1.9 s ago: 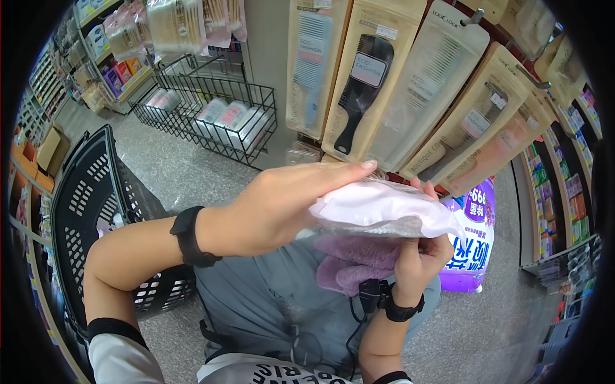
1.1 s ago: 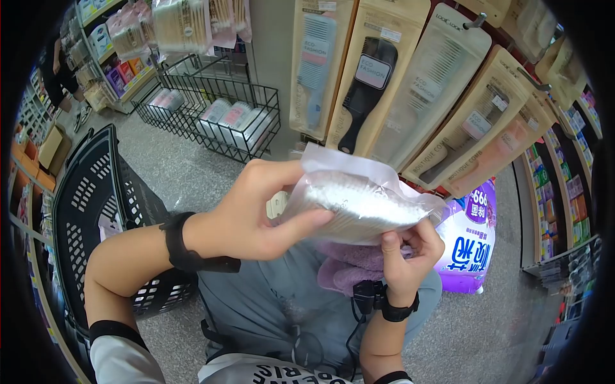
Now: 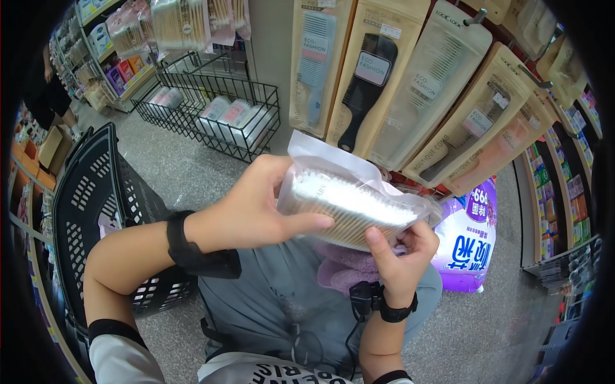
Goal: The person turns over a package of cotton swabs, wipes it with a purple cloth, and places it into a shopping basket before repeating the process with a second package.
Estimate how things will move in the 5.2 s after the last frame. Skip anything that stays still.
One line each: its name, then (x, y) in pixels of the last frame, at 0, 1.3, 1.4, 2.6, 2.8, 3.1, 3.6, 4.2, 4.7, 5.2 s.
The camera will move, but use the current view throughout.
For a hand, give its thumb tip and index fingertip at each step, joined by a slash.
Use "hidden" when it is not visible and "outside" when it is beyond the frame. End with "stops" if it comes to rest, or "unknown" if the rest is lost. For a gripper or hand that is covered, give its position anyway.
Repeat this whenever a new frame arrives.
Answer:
pink cotton swab package: (354, 197) (356, 192) (356, 190) (356, 197) (347, 196) (348, 170) (352, 181) (351, 183) (353, 179) (348, 184)
purple cloth: (348, 268) (345, 264) (345, 265) (340, 264) (333, 275) (350, 265) stops
left hand: (327, 224)/(333, 185) (329, 222)/(332, 180) (331, 217)/(336, 179) (318, 177)/(330, 146) (319, 170)/(332, 164) (328, 204)/(337, 156) (329, 194)/(336, 173) (326, 196)/(333, 177) (322, 185)/(330, 167) (331, 218)/(338, 182)
right hand: (368, 231)/(385, 206) (375, 220)/(383, 208) (377, 220)/(385, 209) (384, 220)/(400, 208) (385, 224)/(394, 215) (407, 204)/(413, 183) (395, 210)/(386, 199) (391, 210)/(383, 200) (384, 214)/(384, 199) (391, 212)/(381, 197)

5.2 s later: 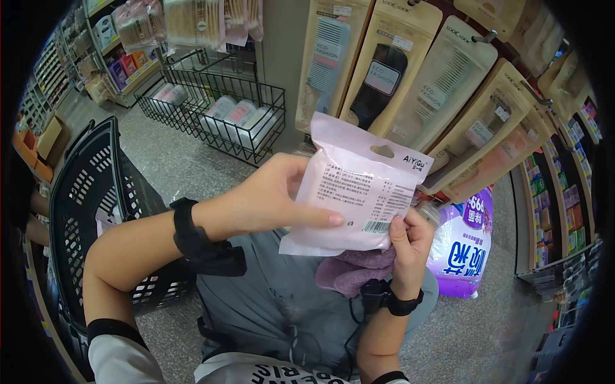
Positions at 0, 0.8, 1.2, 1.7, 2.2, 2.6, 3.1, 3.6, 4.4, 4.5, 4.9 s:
pink cotton swab package: (356, 189) (339, 217) (346, 167) (381, 184) (372, 181) (358, 175) (357, 186) (361, 202) (357, 186) (356, 185) (375, 192)
purple cloth: (352, 271) (342, 278) (352, 258) (339, 258) (327, 269) (353, 265) (352, 270) (350, 261) stops
left hand: (341, 221)/(347, 187) (327, 221)/(338, 185) (339, 195)/(339, 164) (345, 217)/(348, 179) (346, 206)/(350, 175) (339, 190)/(343, 170) (341, 199)/(344, 180) (324, 209)/(338, 175) (337, 199)/(341, 183) (333, 199)/(339, 181) (330, 214)/(340, 178)
right hand: (396, 216)/(386, 203) (375, 231)/(386, 208) (380, 223)/(408, 190) (356, 219)/(383, 187) (360, 237)/(370, 201) (413, 215)/(394, 198) (391, 217)/(384, 206) (375, 226)/(387, 200) (389, 213)/(381, 200) (387, 214)/(381, 202) (391, 226)/(394, 209)

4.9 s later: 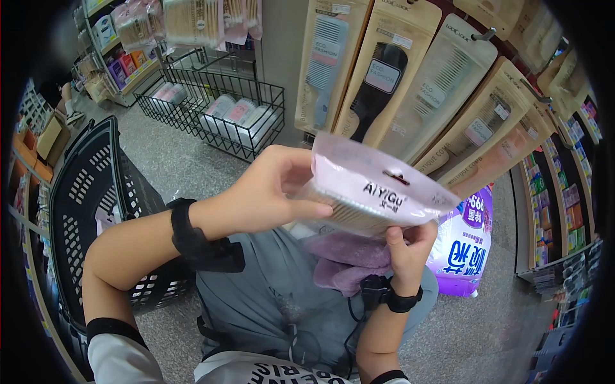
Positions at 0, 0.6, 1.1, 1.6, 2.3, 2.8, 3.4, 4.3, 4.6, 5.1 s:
pink cotton swab package: (375, 190) (364, 172) (392, 192) (371, 190) (367, 181) (365, 182) (366, 184) stops
purple cloth: (348, 261) (346, 259) (333, 275) (338, 277) (352, 266) (351, 269) stops
left hand: (330, 212)/(339, 177) (337, 207)/(342, 172) (339, 240)/(361, 197) (345, 211)/(349, 181) (332, 207)/(340, 188) (333, 213)/(339, 192) (339, 216)/(342, 195) (339, 223)/(342, 202) (338, 224)/(344, 206) (337, 223)/(342, 199)
right hand: (391, 224)/(394, 207) (397, 203)/(398, 192) (360, 258)/(368, 198) (399, 234)/(391, 198) (395, 217)/(390, 201) (397, 217)/(391, 200) (401, 215)/(391, 199) stops

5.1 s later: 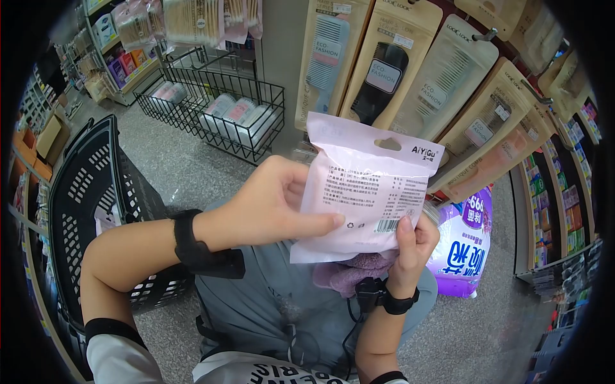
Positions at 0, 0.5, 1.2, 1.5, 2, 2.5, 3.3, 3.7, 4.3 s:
pink cotton swab package: (365, 189) (365, 189) (343, 206) (312, 216) (364, 216) (366, 186) (406, 207) outside outside
purple cloth: (351, 274) (351, 273) (322, 258) (321, 263) (319, 271) (353, 278) (319, 277) (242, 256) (209, 241)
left hand: (337, 224)/(342, 200) (340, 225)/(342, 204) (327, 197)/(336, 172) (303, 217)/(324, 211) (338, 198)/(347, 187) (343, 203)/(348, 176) (339, 252)/(329, 112) (154, 1)/outside outside
right hand: (403, 219)/(393, 204) (401, 218)/(392, 205) (318, 267)/(362, 211) (275, 282)/(325, 234) (342, 283)/(372, 231) (424, 230)/(400, 210) (406, 228)/(380, 208) (283, 85)/(288, 75) (214, 157)/(222, 154)

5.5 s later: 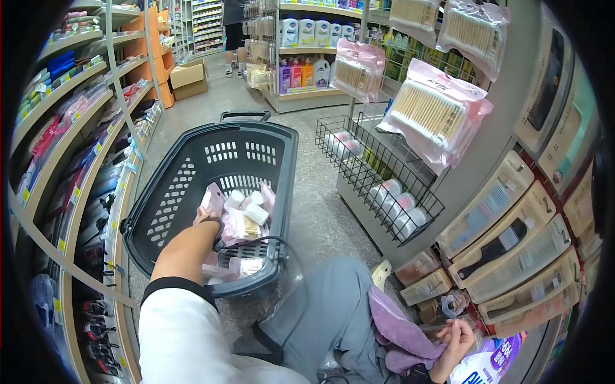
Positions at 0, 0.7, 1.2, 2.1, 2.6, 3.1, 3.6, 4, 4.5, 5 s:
pink cotton swab package: (211, 204) (273, 192) (473, 332) (520, 273) (510, 276) (514, 292) (521, 303) (498, 322) (517, 282) (504, 279)
purple cloth: (402, 331) (403, 331) (422, 330) (464, 323) (482, 323) (496, 317) (441, 342) (484, 307) (463, 333) (470, 331)
left hand: (216, 216)/(200, 208) (231, 189)/(250, 197) (431, 319)/(433, 324) (500, 236)/(493, 219) (492, 277)/(487, 270) (499, 296)/(494, 296) (474, 333)/(485, 299) (451, 334)/(459, 320) (474, 283)/(481, 259) (483, 271)/(482, 262)
right hand: (457, 321)/(450, 323) (421, 332)/(428, 327) (371, 318)/(386, 303) (475, 309)/(479, 292) (484, 309)/(486, 315) (494, 304)/(495, 311) (446, 331)/(455, 328) (491, 306)/(484, 297) (503, 317)/(487, 299) (482, 315)/(490, 297)

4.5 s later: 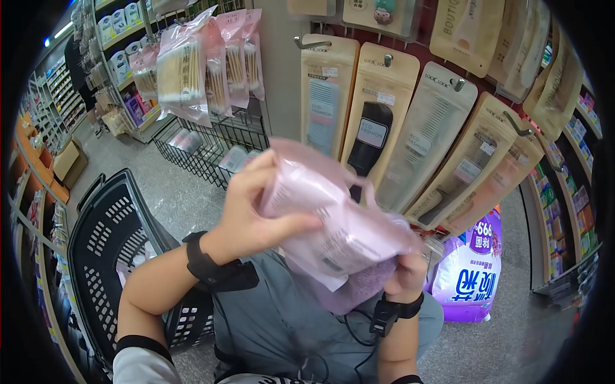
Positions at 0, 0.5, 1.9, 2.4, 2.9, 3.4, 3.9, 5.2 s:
pink cotton swab package: (336, 216) (340, 214) (369, 218) (367, 222) (353, 235) (352, 232) (356, 243) (357, 224)
purple cloth: (360, 286) (365, 282) (360, 297) (368, 307) (366, 304) (363, 302) (359, 305) (362, 298)
left hand: (316, 226)/(311, 189) (322, 203)/(331, 186) (328, 245)/(334, 232) (319, 231)/(316, 238) (336, 260)/(342, 230) (330, 258)/(334, 226) (330, 264)/(332, 233) (325, 253)/(332, 216)
right hand: (417, 239)/(375, 225) (368, 257)/(377, 222) (401, 247)/(399, 235) (402, 251)/(398, 234) (379, 263)/(382, 247) (373, 263)/(380, 240) (364, 268)/(375, 243) (364, 260)/(376, 231)

